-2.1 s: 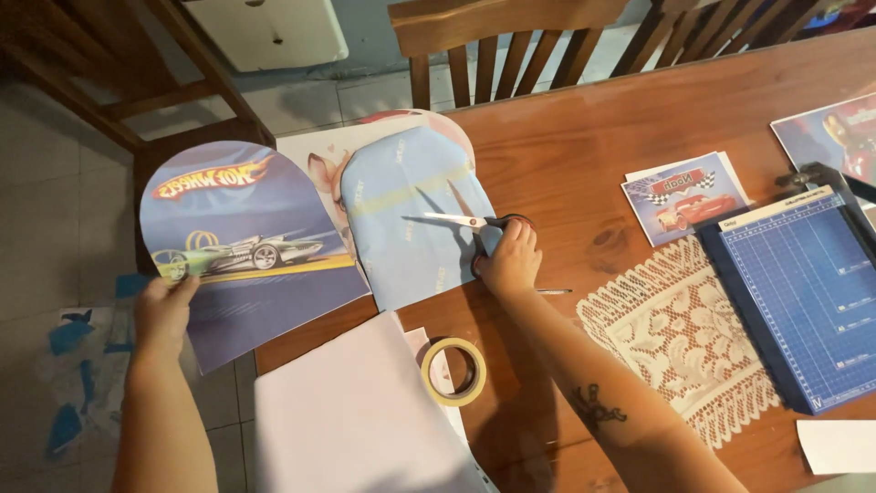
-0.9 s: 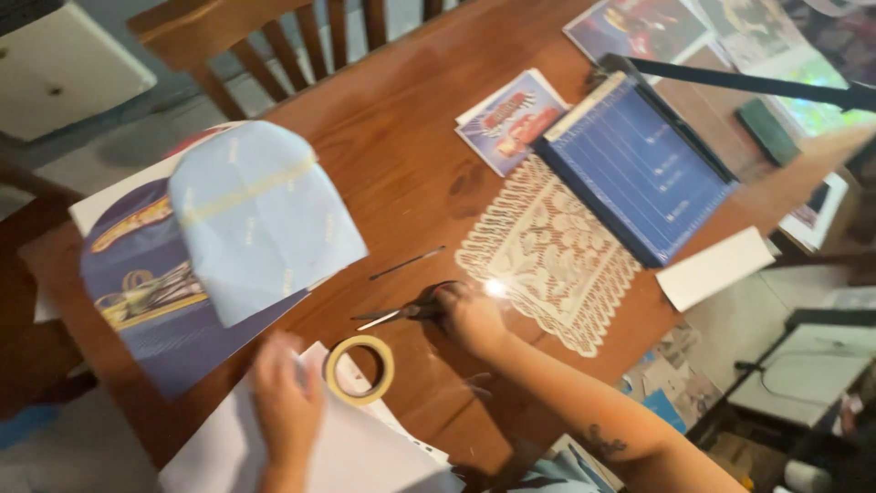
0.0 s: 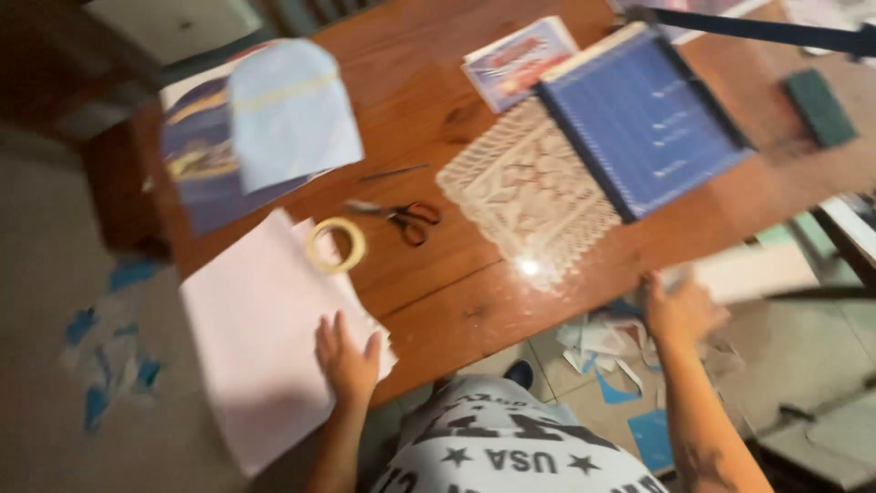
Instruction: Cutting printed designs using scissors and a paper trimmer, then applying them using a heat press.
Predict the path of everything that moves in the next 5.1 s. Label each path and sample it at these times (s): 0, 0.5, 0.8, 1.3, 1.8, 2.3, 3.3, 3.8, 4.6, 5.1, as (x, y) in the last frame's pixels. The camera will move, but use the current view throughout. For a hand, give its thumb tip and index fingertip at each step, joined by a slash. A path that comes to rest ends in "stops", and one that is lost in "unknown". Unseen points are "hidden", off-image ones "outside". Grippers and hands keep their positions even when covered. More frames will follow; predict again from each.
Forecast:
masking tape roll: (335, 245) (335, 245) (335, 245) (346, 223) stops
stack of paper sheets: (274, 336) (274, 336) (276, 336) (270, 321) (260, 313) (261, 323) (261, 326) (243, 338) (254, 328) (243, 318)
fox and bear print sheet: hidden hidden hidden hidden hidden (306, 280) (292, 290) (325, 300) (459, 236) (459, 236)
left hand: (374, 338)/(337, 318) (358, 303)/(311, 298) (337, 302)/(316, 298) (307, 318)/(295, 307) (305, 313)/(314, 305) (298, 317)/(301, 314) (285, 320)/(286, 314) (241, 346)/(240, 343) (293, 320)/(294, 317) (312, 315)/(299, 307)
right hand: (646, 276)/(672, 281) (510, 359)/(506, 346) (401, 333)/(399, 311) (347, 252)/(350, 244) (337, 301)/(347, 290) (343, 310)/(358, 294) (325, 322)/(351, 301) (380, 297)/(389, 300) (313, 341)/(324, 300) (286, 355)/(299, 312)

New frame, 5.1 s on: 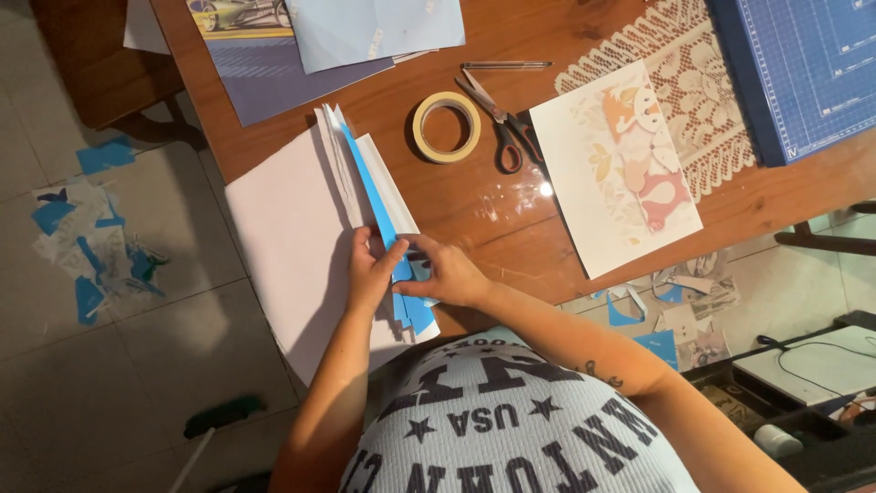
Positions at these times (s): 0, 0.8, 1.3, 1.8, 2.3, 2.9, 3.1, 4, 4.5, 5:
stack of paper sheets: (328, 240) (328, 238) (327, 236) (327, 235) (307, 241) (325, 239) (326, 210) stops
fox and bear print sheet: (616, 167) (616, 167) (616, 167) (616, 167) (616, 167) (616, 167) (616, 167) (657, 166) (653, 194) (650, 201)
golden leaves animal print sheet: hidden hidden (427, 289) (436, 291) (456, 196) (724, 212) (749, 236) (782, 203) (751, 168) (737, 140)
left hand: (410, 242)/(386, 230) (416, 243)/(387, 230) (415, 242)/(385, 229) (411, 246)/(388, 231) (340, 278)/(333, 266) (454, 214)/(438, 185) (453, 177)/(451, 155) (608, 226)/(612, 187) (603, 259)/(613, 218) (594, 260)/(615, 217)
right hand: (396, 290)/(399, 238) (405, 311)/(400, 237) (425, 322)/(404, 244) (416, 260)/(410, 247) (526, 219)/(525, 207) (768, 253)/(774, 243) (791, 276)/(795, 265) (836, 250)/(840, 237) (808, 198)/(812, 185) (807, 138)/(797, 125)

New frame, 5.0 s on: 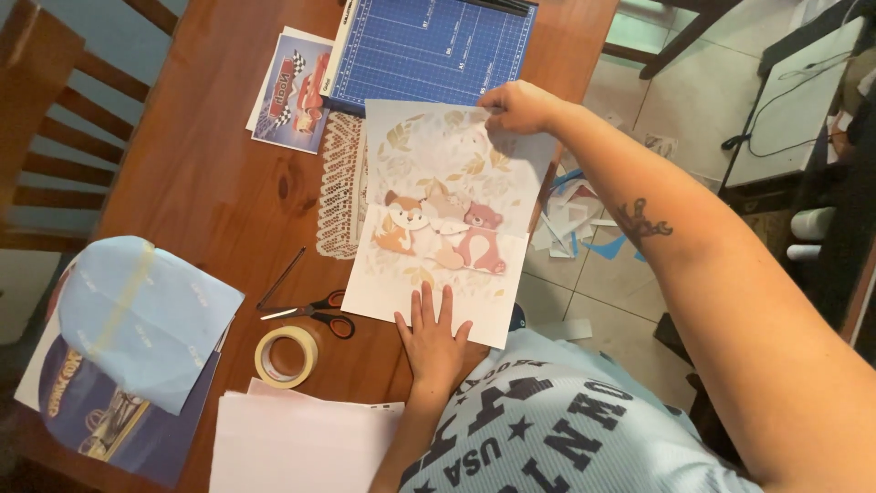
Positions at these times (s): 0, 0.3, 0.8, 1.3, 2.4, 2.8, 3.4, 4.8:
golden leaves animal print sheet: (458, 164) (458, 161) (461, 147) (460, 152) (460, 151) (460, 153) (458, 156) (461, 67)
right hand: (490, 124)/(479, 119) (491, 119)/(476, 113) (502, 106)/(492, 104) (501, 112)/(495, 112) (499, 113)/(490, 111) (498, 115)/(490, 112) (495, 116)/(486, 113) (425, 110)/(428, 114)

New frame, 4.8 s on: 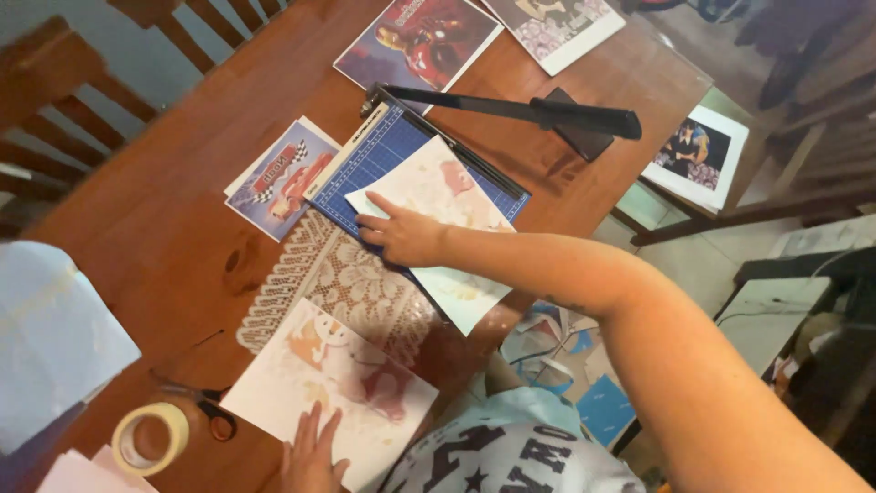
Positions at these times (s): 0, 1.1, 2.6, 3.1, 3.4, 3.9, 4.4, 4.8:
golden leaves animal print sheet: (441, 226) (446, 224) (455, 208) (456, 205) (456, 205) (457, 198) (453, 206) (452, 204)
left hand: (349, 462)/(339, 408) (479, 295)/(453, 256) (481, 243)/(459, 215) (509, 241)/(475, 211) (530, 263)/(504, 214) (523, 257)/(503, 212) stops
right hand: (393, 251)/(395, 254) (536, 216)/(541, 226) (543, 205)/(549, 212) (525, 169)/(525, 163) (531, 190)/(528, 179) (533, 165)/(534, 154) (559, 105)/(547, 115) (560, 90)/(542, 95)

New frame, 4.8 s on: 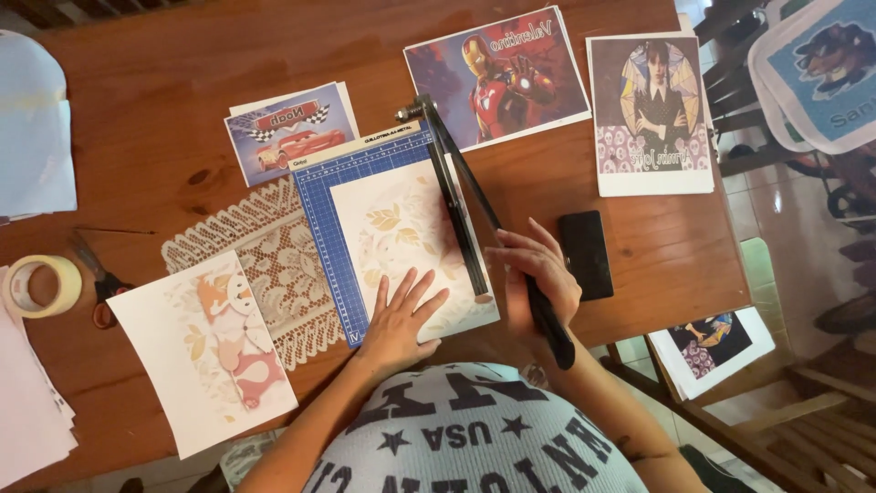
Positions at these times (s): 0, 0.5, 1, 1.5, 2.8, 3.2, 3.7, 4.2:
golden leaves animal print sheet: (411, 252) (407, 253) (405, 242) (402, 233) stops
left hand: (438, 341)/(449, 289) (446, 342)/(449, 287) (442, 329)/(444, 272) (444, 321)/(443, 262) (447, 316)/(442, 261) stops
right hand: (507, 266)/(496, 251) (454, 158)/(457, 163) (450, 148)/(453, 154) (446, 139)/(452, 149) stops

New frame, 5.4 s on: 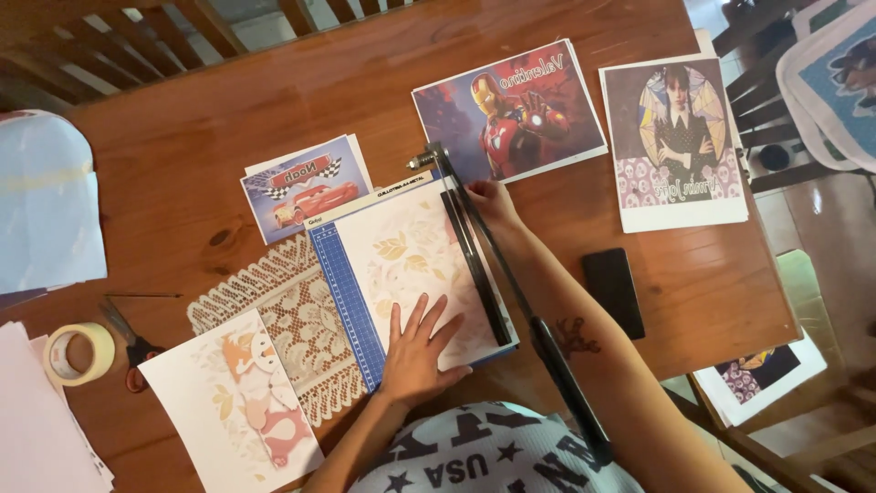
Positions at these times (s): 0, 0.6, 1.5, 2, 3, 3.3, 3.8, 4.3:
blue guillotine paper trimmer: (411, 277) (411, 277) (411, 277) (411, 277) (426, 313) (415, 285) stops
right hand: (459, 193)/(468, 204) (458, 192)/(467, 204) (459, 190)/(464, 203) (459, 206)/(465, 217) (544, 413)/(549, 341) (554, 417)/(544, 357) (554, 395)/(552, 365) (581, 460)/(573, 436)

